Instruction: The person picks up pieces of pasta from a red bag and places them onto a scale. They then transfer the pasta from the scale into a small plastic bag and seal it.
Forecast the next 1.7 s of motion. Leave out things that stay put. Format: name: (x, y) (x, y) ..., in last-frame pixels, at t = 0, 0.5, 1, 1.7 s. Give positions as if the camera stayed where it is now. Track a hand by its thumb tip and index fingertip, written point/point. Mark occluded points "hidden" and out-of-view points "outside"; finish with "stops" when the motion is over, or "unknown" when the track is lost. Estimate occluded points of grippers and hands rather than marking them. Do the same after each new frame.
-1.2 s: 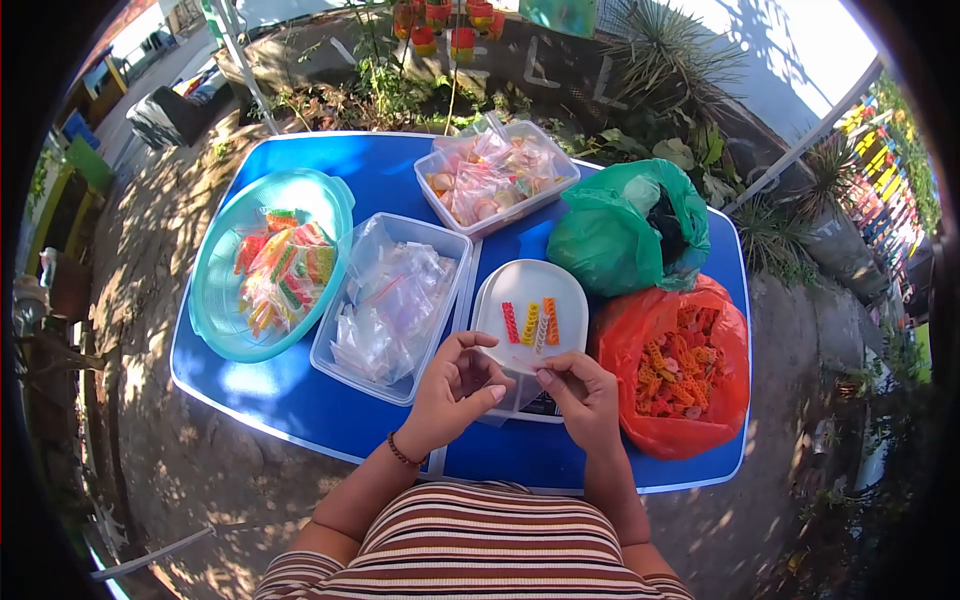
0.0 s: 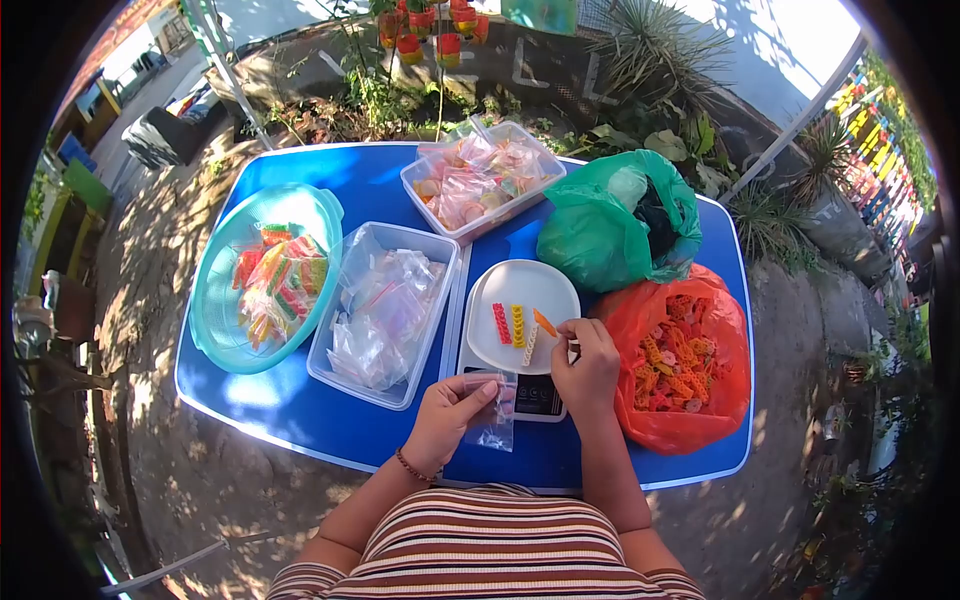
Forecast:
small clear plastic bag: (490, 412) (485, 409) (500, 415) (511, 415)
orange spiral pasta piece: (547, 325) (535, 339) (531, 387) (520, 413)
left hand: (491, 384)/(501, 380) (496, 392)/(495, 382) (513, 407)/(509, 393) (512, 390)/(514, 389)
right hand: (559, 343)/(562, 333) (555, 349)/(549, 331) (559, 389)/(551, 377) (535, 400)/(540, 389)

